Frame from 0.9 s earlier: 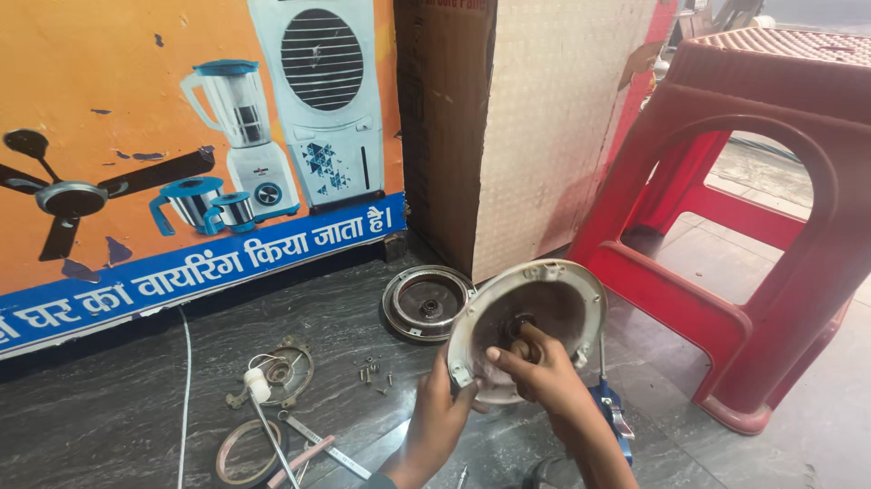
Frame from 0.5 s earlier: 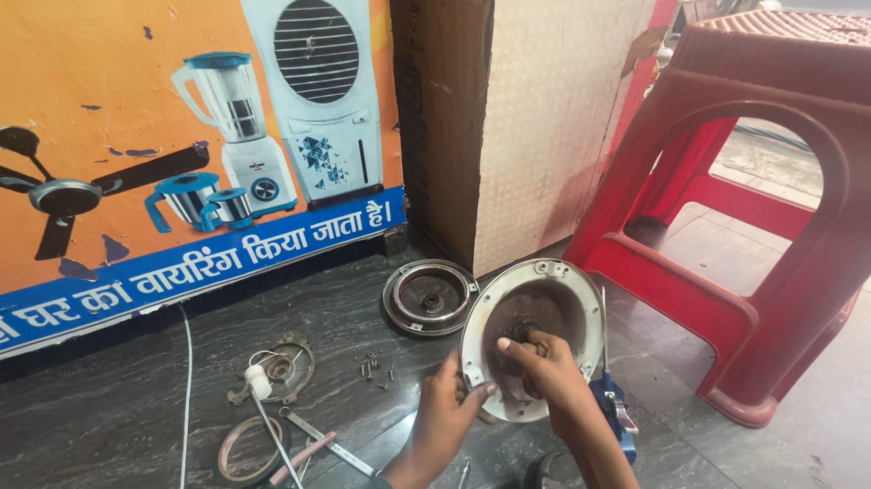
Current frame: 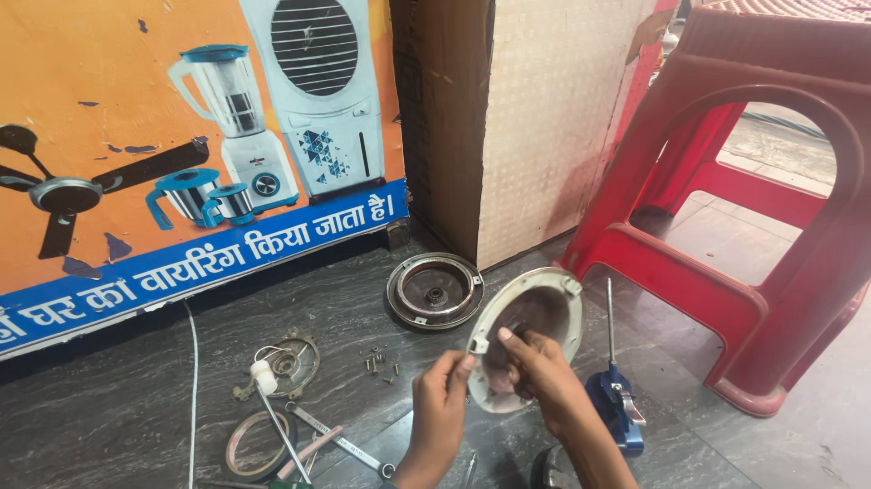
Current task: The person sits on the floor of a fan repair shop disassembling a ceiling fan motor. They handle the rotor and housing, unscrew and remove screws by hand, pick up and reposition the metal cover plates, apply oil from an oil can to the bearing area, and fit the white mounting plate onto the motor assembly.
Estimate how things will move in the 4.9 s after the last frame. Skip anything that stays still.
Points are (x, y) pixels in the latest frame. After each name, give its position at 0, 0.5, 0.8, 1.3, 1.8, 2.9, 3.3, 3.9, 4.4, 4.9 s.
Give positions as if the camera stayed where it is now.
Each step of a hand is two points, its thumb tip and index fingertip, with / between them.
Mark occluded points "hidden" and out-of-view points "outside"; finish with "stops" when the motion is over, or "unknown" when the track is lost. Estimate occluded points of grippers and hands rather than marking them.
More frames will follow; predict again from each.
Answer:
white round fan motor housing cover: (524, 340) (485, 399) (485, 403) (491, 410) (495, 415) (499, 396) stops
left hand: (471, 359)/(478, 367) (434, 398)/(436, 406) (425, 404)/(431, 407) (437, 426)/(441, 432) (440, 431)/(446, 438) (454, 399)/(447, 405) (457, 397)/(451, 404) (481, 401)/(466, 346) (476, 390)/(468, 354) (481, 391)/(467, 352)
right hand: (505, 333)/(510, 352) (492, 398)/(488, 400) (515, 411)/(514, 396) (493, 405)/(554, 367) (495, 413)/(564, 370) (498, 395)/(559, 371) (499, 395)/(560, 369) (502, 394)/(561, 363) (498, 393)/(563, 364) (508, 397)/(563, 366)

